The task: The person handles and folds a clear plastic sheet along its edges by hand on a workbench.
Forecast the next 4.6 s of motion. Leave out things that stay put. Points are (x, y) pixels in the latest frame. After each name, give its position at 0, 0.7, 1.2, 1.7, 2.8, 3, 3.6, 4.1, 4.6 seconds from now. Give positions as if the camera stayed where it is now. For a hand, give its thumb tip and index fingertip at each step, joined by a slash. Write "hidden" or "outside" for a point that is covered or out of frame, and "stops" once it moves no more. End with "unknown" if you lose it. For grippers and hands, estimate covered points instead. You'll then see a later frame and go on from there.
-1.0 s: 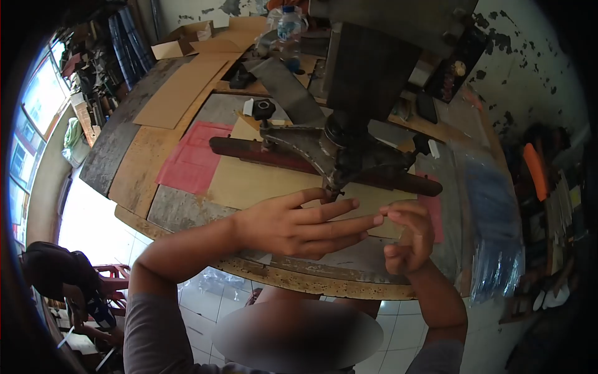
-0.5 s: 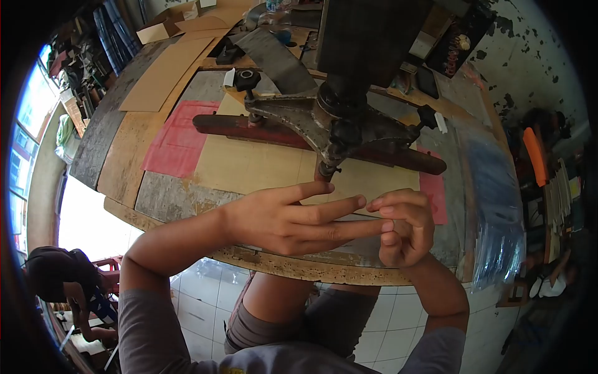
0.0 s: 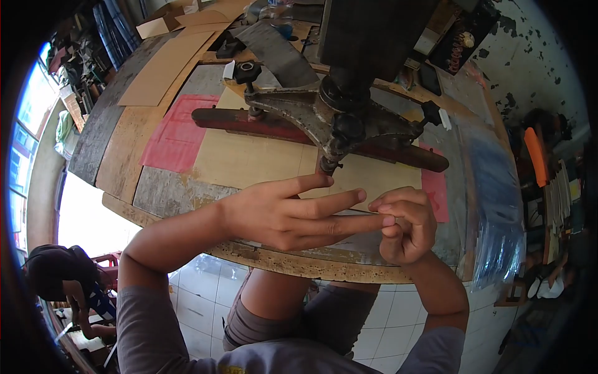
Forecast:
left hand: (329, 230)/(343, 224) (333, 230)/(347, 223) (335, 254)/(357, 232) (335, 250)/(359, 225) (334, 240)/(368, 214) (335, 238)/(367, 213) (335, 236)/(366, 209) stops
right hand: (376, 232)/(384, 206) (379, 214)/(385, 196) (380, 201)/(404, 208) (378, 199)/(398, 215) (377, 191)/(394, 212) (377, 192)/(394, 216) (375, 190)/(392, 213) (371, 190)/(392, 205) (372, 187)/(393, 204)

